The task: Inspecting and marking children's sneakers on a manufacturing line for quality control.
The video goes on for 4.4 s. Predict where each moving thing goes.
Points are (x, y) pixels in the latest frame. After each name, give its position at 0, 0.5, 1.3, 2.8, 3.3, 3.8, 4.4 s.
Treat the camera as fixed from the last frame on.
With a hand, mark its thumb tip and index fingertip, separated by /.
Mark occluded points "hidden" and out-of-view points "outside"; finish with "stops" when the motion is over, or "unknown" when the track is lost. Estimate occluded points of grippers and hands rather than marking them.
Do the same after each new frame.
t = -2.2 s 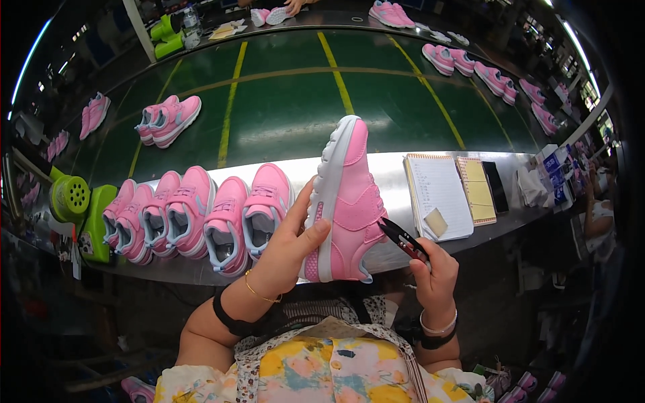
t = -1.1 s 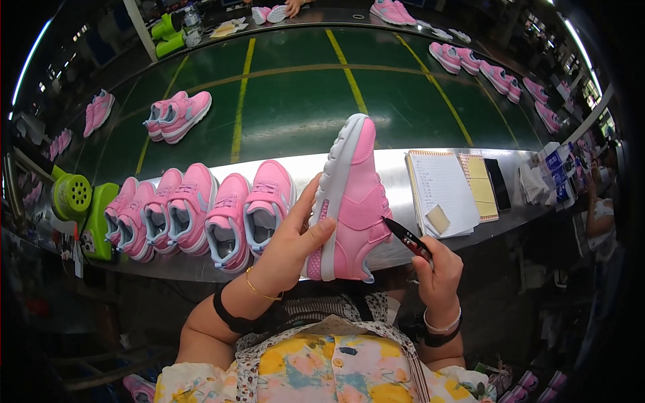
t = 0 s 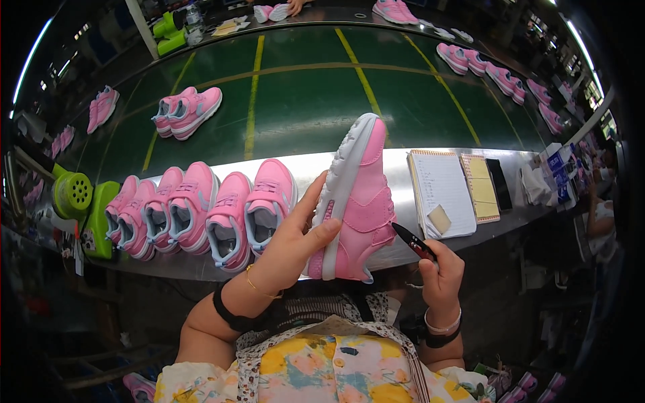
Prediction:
pink sneaker: (355, 201) (386, 231) (391, 214) (407, 223) (389, 222) (368, 207) (384, 190)
pink sneaker: hidden (327, 213) (343, 213) (337, 219) (336, 213) (327, 208) (344, 204)
left hand: (335, 218)/(327, 178) (366, 243)/(359, 204) (333, 253)/(319, 204) (314, 236)/(330, 222) (332, 256)/(312, 205) (323, 235)/(310, 209) (324, 249)/(320, 220)
right hand: (420, 256)/(424, 242) (428, 249)/(405, 219) (381, 255)/(413, 216) (419, 243)/(395, 224) (380, 260)/(408, 227) (394, 230)/(393, 208) (369, 249)/(376, 225)

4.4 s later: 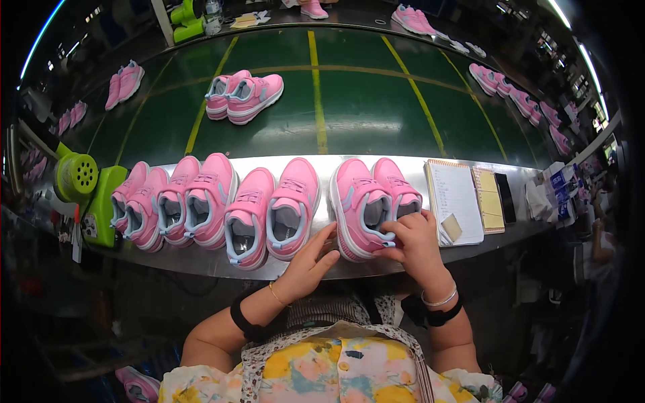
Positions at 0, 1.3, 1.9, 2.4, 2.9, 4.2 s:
pink sneaker: (400, 196) (449, 101) (380, 122) stops
pink sneaker: (360, 209) (438, 105) (455, 100) stops
pink sneaker: (249, 218) (249, 218) (249, 218) (254, 218) (273, 227) hidden
pink sneaker: (292, 208) (292, 208) (292, 208) (295, 202) (324, 222) (323, 223)
left hand: (335, 252)/(332, 223) (316, 291)/(322, 270) (209, 269)/(194, 261) (243, 244)/(227, 215) (262, 277)/(233, 223) unknown
right hand: (379, 254)/(387, 229) (462, 113)/(467, 94) (289, 238)/(295, 199) (295, 221)/(307, 197) (308, 268)/(327, 230) (306, 268)/(330, 233)

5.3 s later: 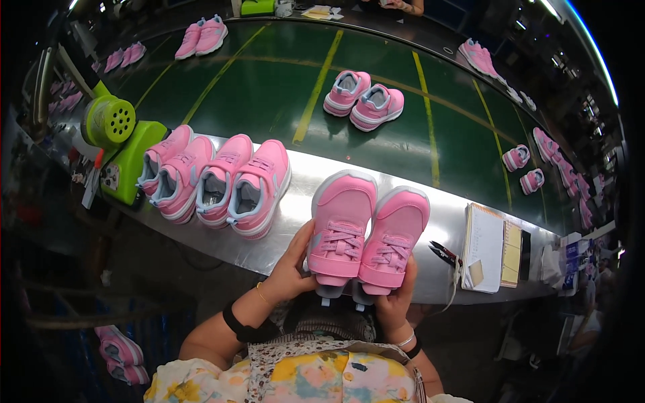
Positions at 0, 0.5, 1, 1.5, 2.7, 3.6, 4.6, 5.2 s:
pink sneaker: (340, 232) (339, 232) (342, 235) (341, 231) (362, 208) (498, 128) stops
pink sneaker: (393, 244) (393, 243) (396, 245) (393, 242) (405, 192) (515, 147) stops
pink sneaker: (346, 93) (346, 93) (346, 93) (346, 93) (346, 93) (359, 81) (356, 217) (349, 226)
pink sneaker: (377, 107) (377, 107) (377, 107) (377, 107) (377, 107) (389, 102) (399, 231) (402, 239)
left hand: (328, 280)/(311, 215) (325, 281)/(311, 221) (327, 281)/(312, 218) (324, 276)/(311, 217) (321, 248)/(320, 228) (294, 249)/(296, 232) (334, 266)/(327, 213) (325, 275)/(315, 221)
right hand: (372, 283)/(403, 253) (369, 284)/(404, 254) (370, 286)/(406, 256) (373, 280)/(408, 253) (383, 259)/(390, 231) (356, 110)/(368, 107) (388, 269)/(413, 234) (374, 281)/(417, 250)

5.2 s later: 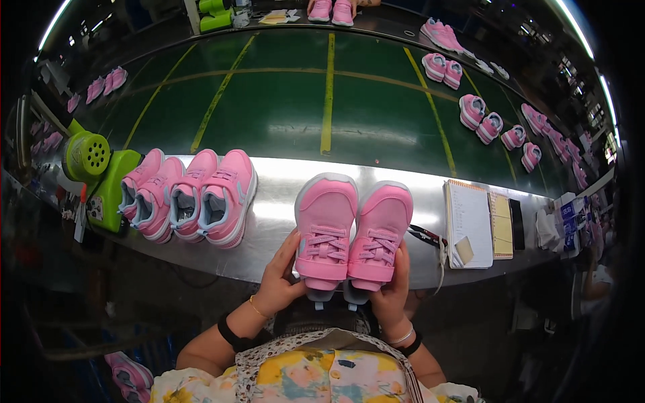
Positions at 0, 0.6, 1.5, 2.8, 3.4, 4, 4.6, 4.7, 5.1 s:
black thread snips: (426, 237) (426, 237) (426, 237) (426, 237) (426, 237) (425, 235) (360, 319) (358, 319) (354, 318)
pink sneaker: (324, 234) (331, 236) (333, 235) (320, 238) (280, 215) stops
pink sneaker: (379, 239) (386, 245) (387, 245) (386, 239) (350, 245) (338, 319) (336, 329) stops
left hand: (314, 280)/(296, 231) (317, 284)/(303, 234) (318, 285)/(303, 233) (298, 251)/(318, 243) (338, 251)/(333, 214) (341, 326)/(353, 285) (345, 331)/(345, 285) stops
right hand: (360, 280)/(396, 247) (363, 282)/(402, 254) (362, 286)/(400, 255) (395, 258)/(375, 241) (371, 279)/(358, 243) (421, 253)/(418, 230) (384, 329)/(370, 316) stops

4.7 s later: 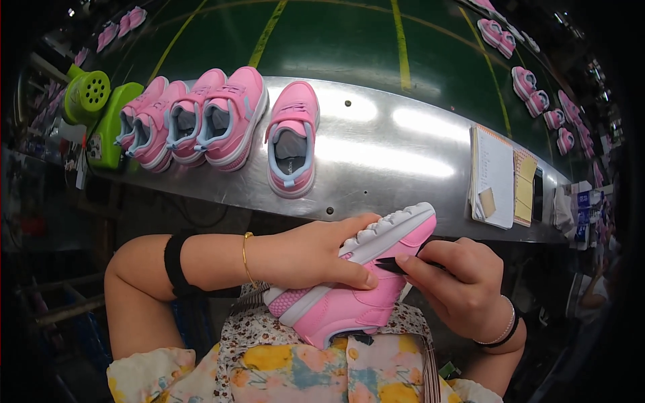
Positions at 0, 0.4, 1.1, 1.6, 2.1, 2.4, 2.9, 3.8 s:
black thread snips: (395, 265) (391, 262) (413, 258) (453, 159) stops
pink sneaker: (293, 138) (293, 138) (293, 138) (293, 138) (293, 138) (293, 138) (293, 138) (315, 165)
pink sneaker: (351, 277) (346, 274) (351, 278) (378, 226) (417, 213) (435, 207) (441, 188) (389, 163)
left hand: (375, 283)/(370, 223) (374, 282)/(372, 221) (376, 285)/(373, 222) (381, 214)/(387, 179) (387, 199)/(394, 184) (395, 201)/(396, 191) (315, 200)/(266, 155) (306, 235)/(316, 226)
right hand: (418, 279)/(408, 260) (417, 278)/(407, 261) (427, 262)/(425, 238) (413, 283)/(429, 188) unknown

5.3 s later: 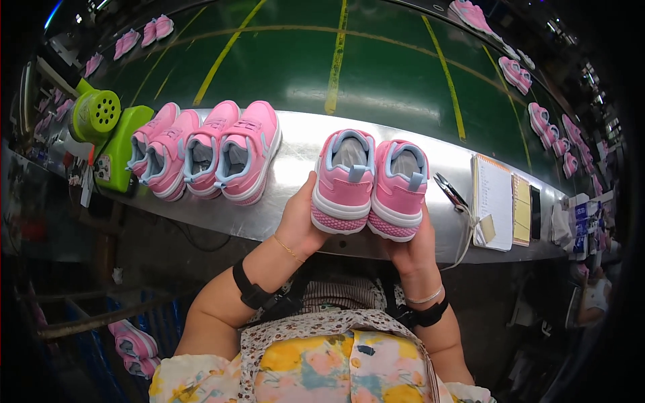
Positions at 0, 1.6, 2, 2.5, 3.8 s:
pink sneaker: (344, 181) (422, 164) (457, 116) (485, 88) (485, 88)
pink sneaker: (398, 189) (466, 142) (486, 114) (520, 119) (520, 119)
pink sneaker: (210, 149) (210, 149) (210, 149) (210, 149) (315, 176)
pink sneaker: (249, 152) (249, 152) (249, 152) (249, 152) (364, 176)
left hand: (316, 172)/(340, 168) (321, 202)/(327, 191) (320, 208)/(325, 197) (319, 240)/(318, 223) (306, 226)/(283, 171)
right hand: (418, 194)/(399, 185) (468, 215)/(451, 174) (465, 155)/(475, 136) (400, 188)/(404, 151) (371, 227)/(388, 175)

